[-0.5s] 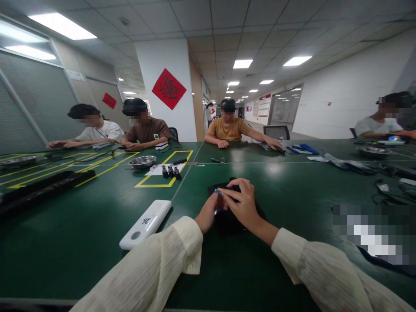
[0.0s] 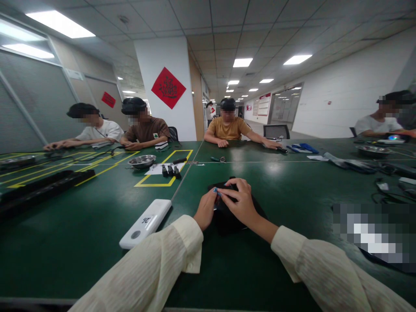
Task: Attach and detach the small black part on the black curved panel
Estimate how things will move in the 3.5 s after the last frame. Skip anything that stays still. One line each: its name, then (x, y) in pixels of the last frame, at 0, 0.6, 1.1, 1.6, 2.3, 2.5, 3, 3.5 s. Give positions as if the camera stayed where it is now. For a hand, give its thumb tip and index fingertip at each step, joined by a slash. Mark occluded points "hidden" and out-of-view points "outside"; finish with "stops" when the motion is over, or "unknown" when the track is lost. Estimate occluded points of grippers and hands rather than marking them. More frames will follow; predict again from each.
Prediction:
black curved panel: (231, 215) (232, 209) (236, 198) (232, 189) (222, 195) (219, 196) stops
small black part: hidden (236, 185) (244, 183) (247, 192) (236, 192) stops
left hand: (217, 189)/(218, 200) (206, 184)/(208, 193) (199, 183)/(203, 189) (210, 186)/(211, 194) (216, 191)/(217, 198) (216, 190)/(218, 198) (214, 190)/(217, 201) (215, 192)/(216, 202)
right hand: (223, 194)/(218, 191) (233, 184)/(233, 171) (250, 175)/(244, 168) (247, 185)/(242, 180) (240, 190)/(237, 178) (239, 191)/(236, 180) (239, 192)/(235, 181) (240, 195)/(234, 181)

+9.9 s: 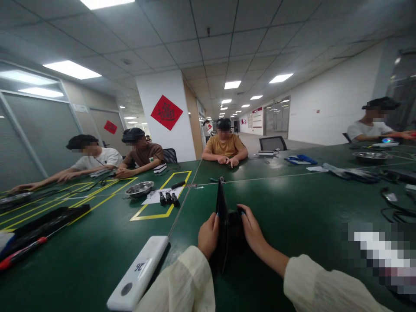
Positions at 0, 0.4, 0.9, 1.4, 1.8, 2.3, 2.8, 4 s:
left hand: (218, 216)/(222, 220) (219, 218)/(225, 221) (218, 218)/(223, 231) (219, 216)/(225, 225) (219, 219)/(224, 228) (219, 216)/(224, 227) (218, 218)/(222, 225) (218, 218)/(223, 222)

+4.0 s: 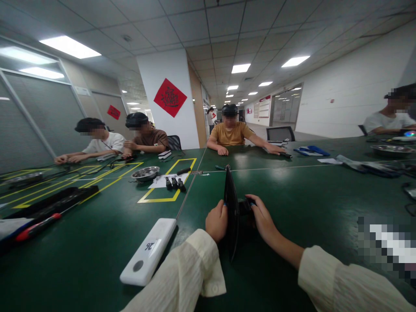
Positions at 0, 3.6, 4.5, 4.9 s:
black curved panel: (231, 212) (230, 218) (228, 227) (228, 224)
small black part: (245, 208) (245, 196) (233, 199) (232, 198)
left hand: (225, 205)/(230, 209) (197, 203)/(198, 205) (184, 178)/(183, 177) (176, 181)/(177, 182)
right hand: (252, 205)/(246, 197) (240, 203)/(246, 183) (231, 209)/(233, 189) (233, 208)/(236, 187)

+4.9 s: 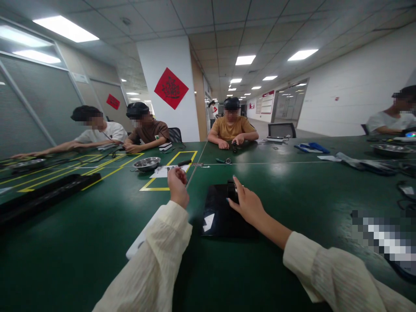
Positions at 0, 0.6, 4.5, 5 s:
black curved panel: (228, 213) (228, 213) hidden (322, 179)
left hand: (177, 169)/(178, 171) (199, 183)/(193, 176) (224, 207)/(227, 205) (224, 207)/(228, 206)
right hand: (231, 198)/(235, 178) (215, 240)/(203, 227) unknown

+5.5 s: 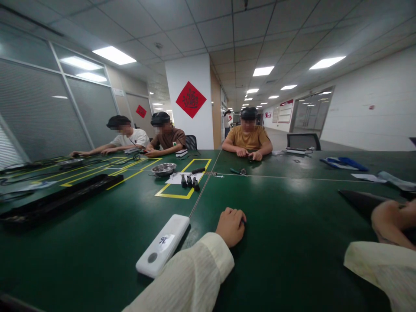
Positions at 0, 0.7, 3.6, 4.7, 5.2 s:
black curved panel: (364, 203) (364, 203) (364, 203) (376, 208) (388, 209)
small black part: hidden (334, 181) (229, 220) stops
right hand: (394, 196)/outside (329, 192)/(330, 183) (287, 225)/(282, 212) (366, 201)/(405, 196) (356, 203)/(392, 194)

